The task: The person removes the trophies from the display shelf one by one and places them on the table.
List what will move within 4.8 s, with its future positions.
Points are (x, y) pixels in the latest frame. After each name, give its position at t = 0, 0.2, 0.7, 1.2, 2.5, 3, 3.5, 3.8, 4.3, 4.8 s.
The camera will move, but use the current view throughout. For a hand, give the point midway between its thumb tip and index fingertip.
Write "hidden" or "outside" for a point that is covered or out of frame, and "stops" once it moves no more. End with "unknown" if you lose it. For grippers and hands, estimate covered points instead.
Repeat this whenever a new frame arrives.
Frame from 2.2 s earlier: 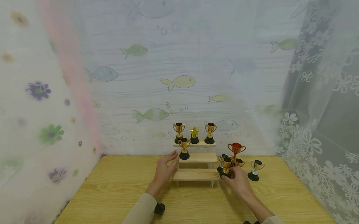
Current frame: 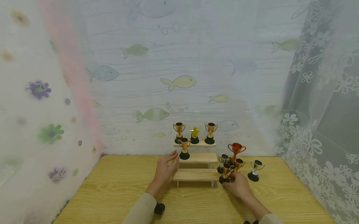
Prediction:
right hand: (224, 181) (225, 179) (226, 179) (221, 177) (193, 159) (187, 156) (184, 154) stops

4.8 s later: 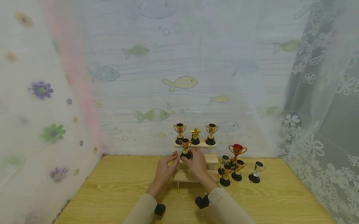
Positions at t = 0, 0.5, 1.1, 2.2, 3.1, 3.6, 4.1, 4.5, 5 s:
small gold cup trophy with black base: (186, 149) (188, 150) (193, 151) (202, 159) (214, 165) (222, 165) (235, 165) (242, 167) (247, 169)
right hand: (183, 154) (184, 155) (190, 157) (198, 165) (210, 172) (219, 173) (230, 172) (237, 173) (243, 175)

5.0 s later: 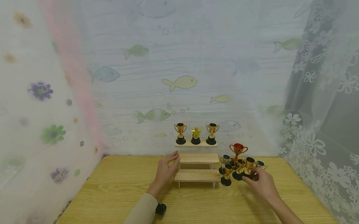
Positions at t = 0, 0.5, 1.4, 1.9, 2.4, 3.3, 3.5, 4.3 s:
small gold cup trophy with black base: (248, 169) (252, 172) (252, 177) (252, 177) (252, 178) (253, 175) stops
right hand: (244, 175) (248, 177) (250, 182) (249, 182) (248, 183) (250, 187) (248, 186) (231, 178)

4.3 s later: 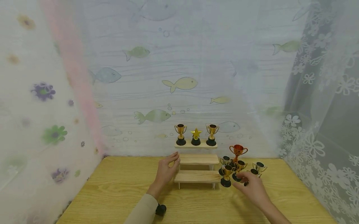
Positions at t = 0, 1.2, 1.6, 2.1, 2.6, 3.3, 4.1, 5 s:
right hand: (231, 179) (213, 155) (215, 145) (212, 140) (210, 140) (209, 140) (210, 141) (213, 143)

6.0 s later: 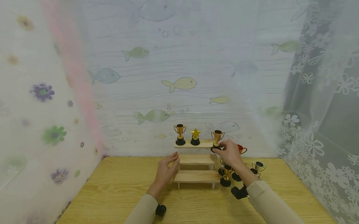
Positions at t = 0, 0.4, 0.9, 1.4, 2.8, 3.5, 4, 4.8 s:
small gold cup trophy with black base: (217, 141) (218, 143) (219, 145) (222, 149) (230, 161) (235, 170) (237, 174) (239, 182)
right hand: (214, 148) (215, 150) (217, 153) (219, 156) (226, 168) (231, 176) (234, 182) (235, 189)

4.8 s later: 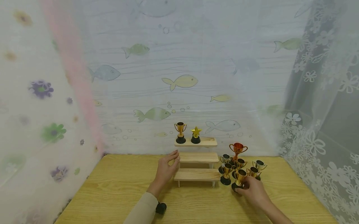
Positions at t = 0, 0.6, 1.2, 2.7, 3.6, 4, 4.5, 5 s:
right hand: (236, 187) (236, 187) (236, 188) (238, 190) (227, 186) (221, 182) (214, 170) (206, 161)

